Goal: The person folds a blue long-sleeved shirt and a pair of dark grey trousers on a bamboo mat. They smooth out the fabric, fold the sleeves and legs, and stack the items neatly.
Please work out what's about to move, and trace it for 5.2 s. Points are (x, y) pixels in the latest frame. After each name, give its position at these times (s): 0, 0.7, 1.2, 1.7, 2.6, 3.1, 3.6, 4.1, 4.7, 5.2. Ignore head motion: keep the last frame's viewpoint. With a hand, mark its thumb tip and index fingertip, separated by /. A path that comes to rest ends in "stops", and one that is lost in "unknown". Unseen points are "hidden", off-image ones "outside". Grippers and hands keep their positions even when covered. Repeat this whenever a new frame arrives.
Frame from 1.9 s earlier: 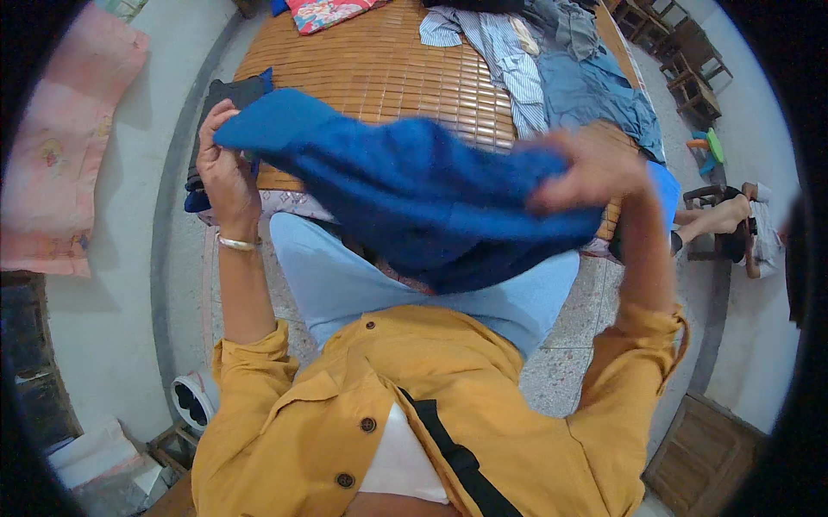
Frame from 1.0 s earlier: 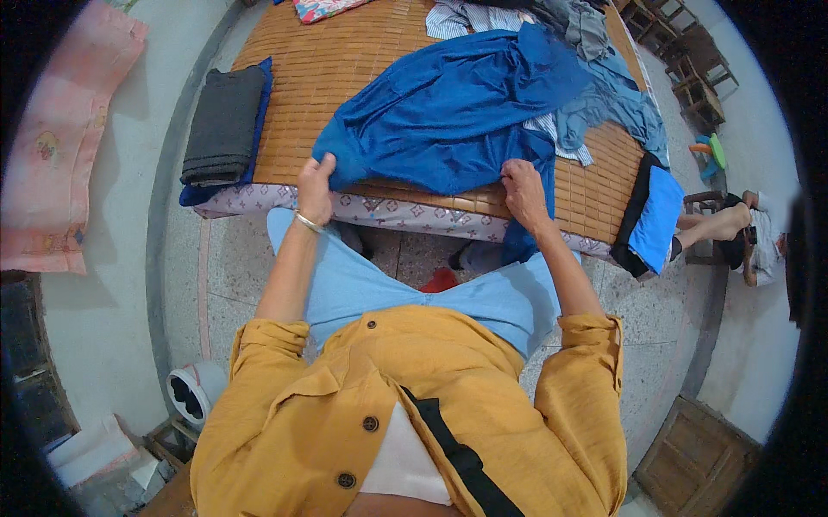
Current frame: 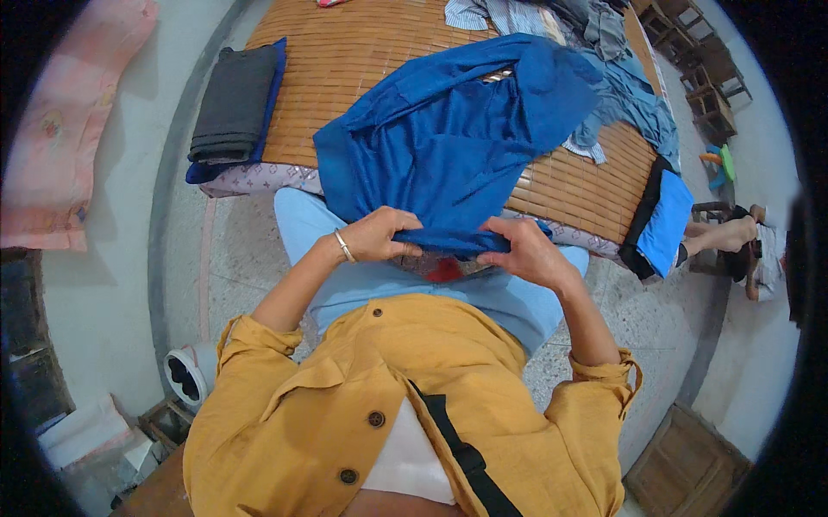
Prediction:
blue long-sleeved shirt: (442, 142) (458, 115) (465, 117) (459, 138) (500, 65) (416, 193) hidden (443, 99) (407, 105) (400, 113)
left hand: (417, 252)/(418, 231) (400, 112)/(399, 104) (395, 109)/(397, 101) (363, 188)/(367, 175) (252, 73)/(257, 42) (274, 171)/(274, 133) unknown
right hand: (480, 258)/(483, 230) (505, 162)/(507, 151) (508, 164)/(512, 155) (515, 151)/(501, 132) (682, 107)/(685, 78) (530, 244)/(524, 223) unknown

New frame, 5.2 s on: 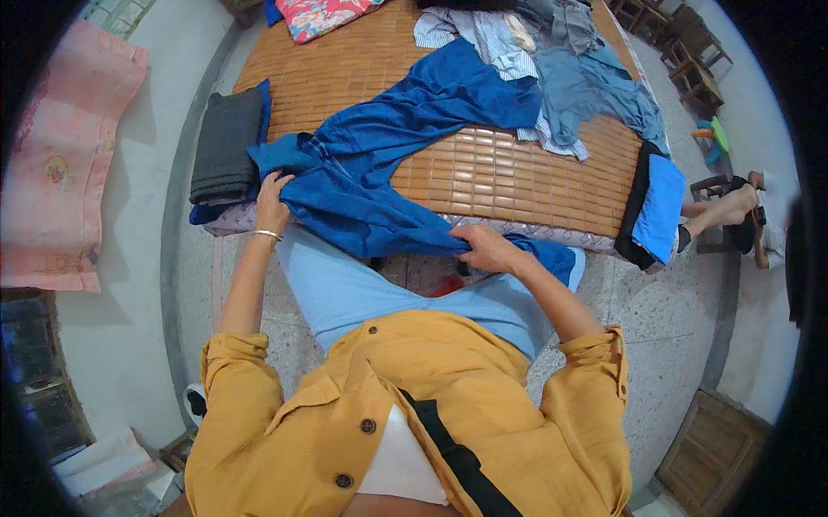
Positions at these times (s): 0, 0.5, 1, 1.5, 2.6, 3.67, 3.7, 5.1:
blue long-sleeved shirt: (382, 140) (375, 149) (377, 145) (389, 143) (400, 174) (400, 139) (401, 147) (414, 116)
left hand: (285, 194)/(290, 174) (294, 239)/(288, 207) (312, 187)/(300, 140) (305, 199)/(306, 180) (289, 221)/(285, 207) (194, 168)/(188, 145) (192, 173)/(186, 147) (358, 165)/(355, 166)
right hand: (463, 252)/(449, 233) (493, 260)/(478, 240) (506, 131)/(512, 115) (510, 177)/(510, 175) (539, 113)/(539, 113) (667, 101)/(659, 76) (676, 109)/(668, 84) (564, 173)/(566, 176)

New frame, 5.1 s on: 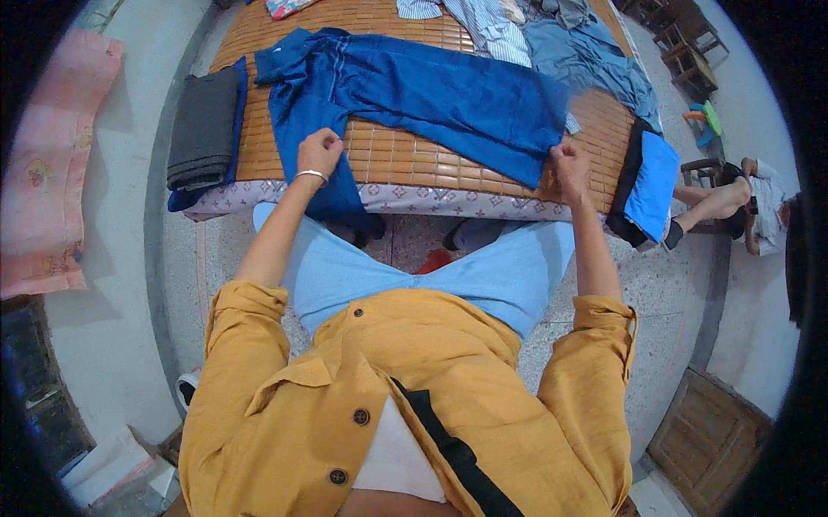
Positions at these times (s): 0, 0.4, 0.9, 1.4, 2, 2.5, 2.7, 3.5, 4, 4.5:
blue long-sleeved shirt: (395, 88) (391, 85) (390, 96) (402, 91) (403, 94) (400, 111) (398, 110) (405, 115) (372, 110) (394, 104)
left hand: (337, 141)/(334, 142) (248, 109)/(246, 106) (350, 143)/(350, 121) (435, 168)/(444, 158) (504, 174)/(507, 165) (489, 178)/(490, 170) (489, 190)/(483, 182) (499, 198)/(500, 194) (494, 193)/(492, 185) (324, 134)/(332, 115)
right hand: (553, 145)/(555, 149) (555, 135)/(557, 138) (540, 160)/(543, 146) (551, 122)/(547, 113) (540, 156)/(540, 151) (528, 165)/(525, 156) (525, 172)/(521, 161) (521, 179)/(517, 173) (518, 195)/(519, 186) (623, 154)/(623, 152)

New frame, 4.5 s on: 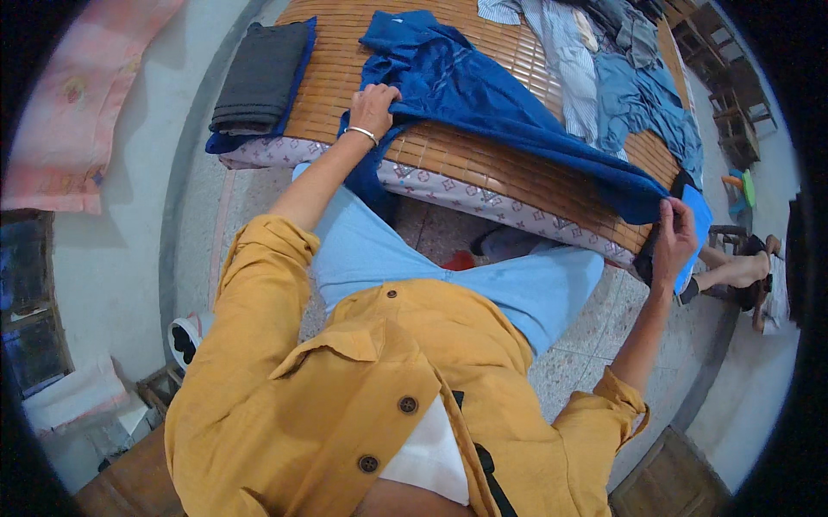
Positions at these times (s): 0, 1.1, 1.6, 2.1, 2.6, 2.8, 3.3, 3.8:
blue long-sleeved shirt: (466, 97) (498, 121) (564, 124) (472, 39) (460, 61) (447, 71) outside (476, 127)
left hand: (385, 110)/(398, 93) (435, 158)/(430, 145) (410, 99)/(415, 87) (201, 0)/outside (176, 16)/outside (171, 37)/(182, 24) outside (396, 177)/(400, 176)
right hand: (669, 203)/(669, 201) (700, 209)/(700, 208) unknown

